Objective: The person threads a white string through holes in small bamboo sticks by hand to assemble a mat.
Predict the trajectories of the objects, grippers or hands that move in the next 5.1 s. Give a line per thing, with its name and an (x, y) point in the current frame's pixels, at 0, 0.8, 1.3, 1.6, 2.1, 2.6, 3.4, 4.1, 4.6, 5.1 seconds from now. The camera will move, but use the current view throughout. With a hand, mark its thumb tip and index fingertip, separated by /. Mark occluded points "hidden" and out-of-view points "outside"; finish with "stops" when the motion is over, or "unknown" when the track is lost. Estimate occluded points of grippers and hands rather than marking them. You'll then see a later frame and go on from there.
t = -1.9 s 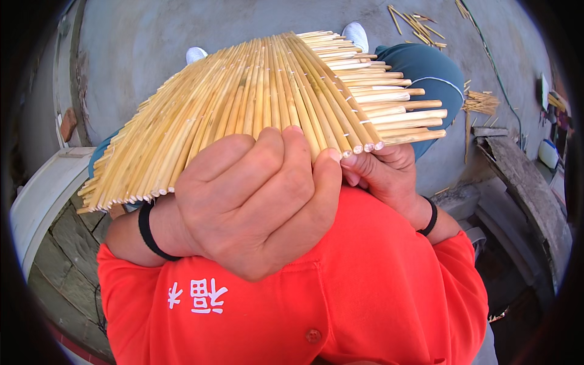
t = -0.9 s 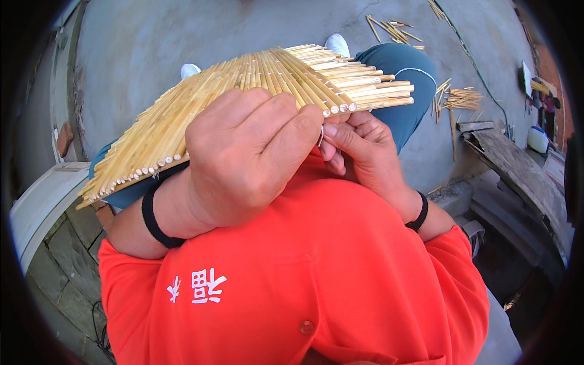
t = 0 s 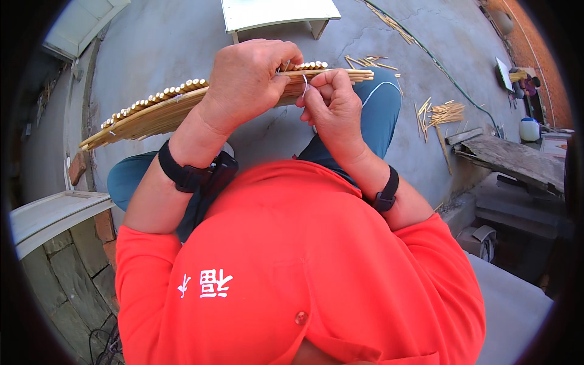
bamboo stick mat: (205, 100) (187, 122) (171, 123) (165, 120) (186, 133) (182, 132) (188, 142) (185, 146) (163, 176) (163, 176)
white string: (305, 86) (301, 84) (250, 85) (250, 85) (340, 107) (329, 102) (195, 105) (236, 100) (255, 98) (235, 128)
left hand: (279, 71)/(292, 60) (285, 72)/(294, 65) (183, 70)/(193, 57) (186, 106)/(190, 92) (161, 152)/(151, 152) (189, 147)/(195, 164) (190, 151)/(194, 154) (195, 147)/(203, 153) (209, 164)/(213, 164) (192, 208)/(193, 213)
right hand: (310, 86)/(316, 84) (308, 72)/(314, 73) (277, 49)/(274, 64) (239, 115)/(242, 125) (207, 147)/(202, 145) (196, 154)/(197, 153) (166, 30)/(168, 42) unknown

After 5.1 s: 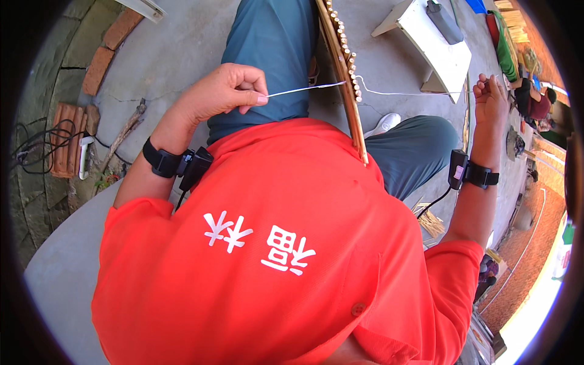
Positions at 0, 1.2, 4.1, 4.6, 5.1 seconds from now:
bamboo stick mat: (339, 62) (339, 62) (363, 77) (386, 85) (394, 89)
white string: (365, 89) (381, 79) (448, 104) (480, 154) (480, 170)
left hand: (265, 99)/(260, 103) (234, 54)/(236, 60) (376, 75)/(393, 73) (414, 84)/(436, 94) (420, 86)/(441, 94)
right hand: (491, 75)/(488, 76) (512, 126)/(508, 129) (566, 171)/(562, 168) (543, 231)/(538, 229) (530, 248)/(527, 246)

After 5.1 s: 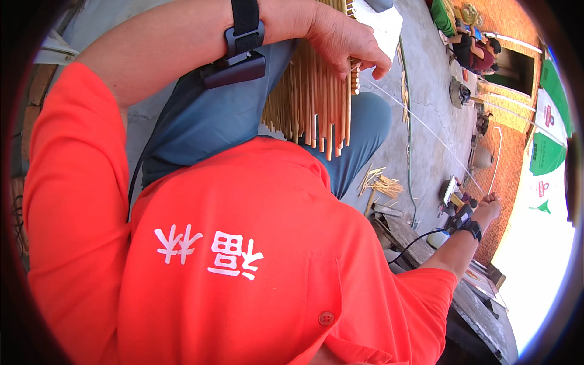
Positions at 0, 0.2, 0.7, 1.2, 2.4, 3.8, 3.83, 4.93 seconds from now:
bamboo stick mat: (315, 82) (313, 78) (309, 78) (303, 81) (282, 63) (272, 55) stops
white string: (427, 128) (425, 124) (415, 118) (407, 112) (305, 83) (270, 81) (270, 81) (264, 84)
left hand: (345, 72)/(372, 75) (347, 67)/(371, 75) (329, 77)/(360, 80) (307, 76)/(346, 76) (255, 57)/(236, 82) (251, 64)/(236, 93) stops
right hand: (496, 194)/(492, 193) (495, 193)/(490, 192) (499, 183)/(493, 183) (505, 179)/(500, 179) (325, 80)/(324, 80) (290, 82)/(290, 77) (289, 82)/(289, 77) (290, 88)/(289, 79)

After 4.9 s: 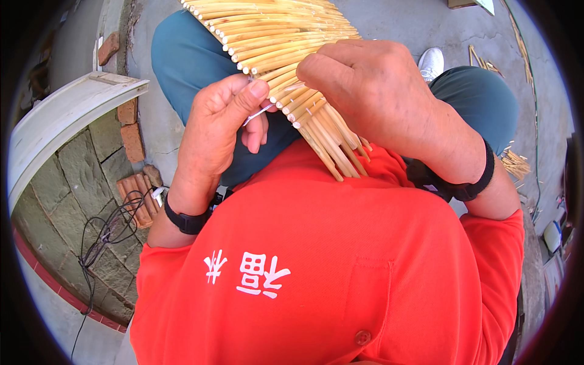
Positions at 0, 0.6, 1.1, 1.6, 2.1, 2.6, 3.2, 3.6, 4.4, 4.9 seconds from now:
bamboo stick mat: (287, 50) (309, 60) (354, 57) (370, 55) (367, 58) (368, 60) (374, 49) (375, 48) (388, 28) outside
white string: (287, 94) (290, 97) (385, 50) (404, 51) (403, 51) (407, 55) (404, 46) (403, 30) (408, 14) outside
left hand: (260, 80)/(265, 109) (273, 61)/(299, 37) (366, 34)/(383, 34) (384, 24)/(395, 28) (385, 23)/(400, 26) (392, 22)/(406, 27) (404, 10)/(416, 6) (404, 3)/outside outside outside
right hand: (331, 84)/(319, 77) (341, 76)/(337, 74) (429, 46)/(419, 37) (442, 41)/(431, 33) (441, 43)/(429, 33) (438, 42)/(430, 35) (413, 51)/(442, 14) (419, 49)/(442, 2) (430, 35)/outside (468, 3)/outside

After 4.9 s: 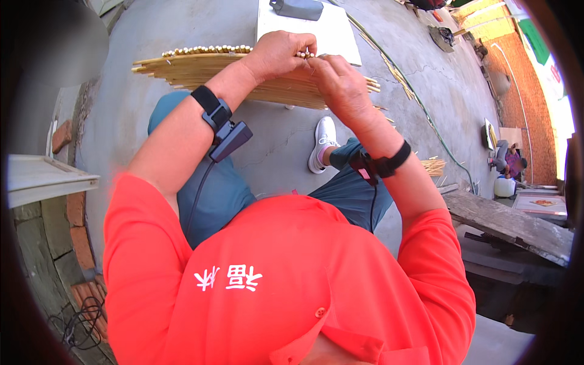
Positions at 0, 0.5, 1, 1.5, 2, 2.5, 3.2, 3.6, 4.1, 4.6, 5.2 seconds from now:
bamboo stick mat: (265, 80) (278, 71) (274, 65) (278, 71) (256, 94) (265, 91) (264, 90) (286, 145) (293, 142) stops
white string: (308, 55) (323, 55) (321, 65) (406, 126) (402, 123) (417, 141) (418, 147) (395, 187) (414, 187) (321, 160) (345, 151)
left hand: (307, 61)/(310, 50) (317, 57)/(319, 48) (311, 58)/(314, 47) (311, 62)/(310, 47) (292, 61)/(286, 47) (312, 60)/(304, 46) (303, 55)/(298, 41) (304, 156)/(314, 142) (307, 178)/(320, 158) (304, 175)/(323, 154) (304, 173)/(322, 154)
right hand: (320, 77)/(310, 62) (331, 75)/(327, 67) (291, 130)/(297, 123) (493, 232)/(490, 227) (504, 196)/(502, 188) (504, 243)/(498, 238) (496, 242)/(490, 236) (507, 208)/(504, 207) (510, 179)/(507, 179) (342, 145)/(342, 140) (358, 150)/(354, 151)

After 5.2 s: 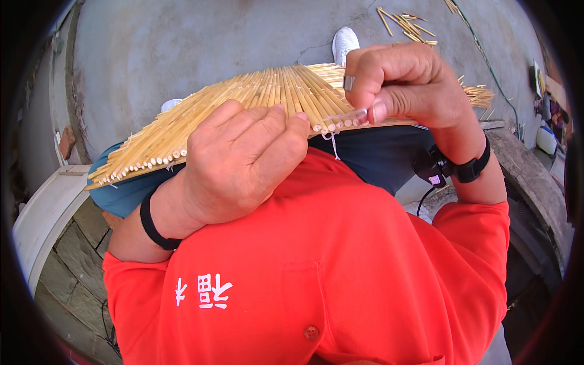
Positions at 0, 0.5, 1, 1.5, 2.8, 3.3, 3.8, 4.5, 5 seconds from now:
bamboo stick mat: (260, 100) (261, 101) (277, 100) (276, 105) (267, 127) (244, 125) (233, 90) (193, 42) (215, 85)
white string: (345, 117) (340, 94) (334, 98) hidden (399, 119) (423, 147) (477, 236) (458, 94) (407, 131)
left hand: (285, 142)/(303, 119) (291, 149)/(305, 124) (289, 142)/(306, 127) (292, 135)/(305, 127) (305, 118)/(307, 115) (310, 109)/(301, 107) (314, 32)/(290, 18) outside (283, 97)/(284, 83)
right hand: (371, 116)/(364, 114) (365, 72)/(360, 81) (376, 63)/(376, 62) unknown

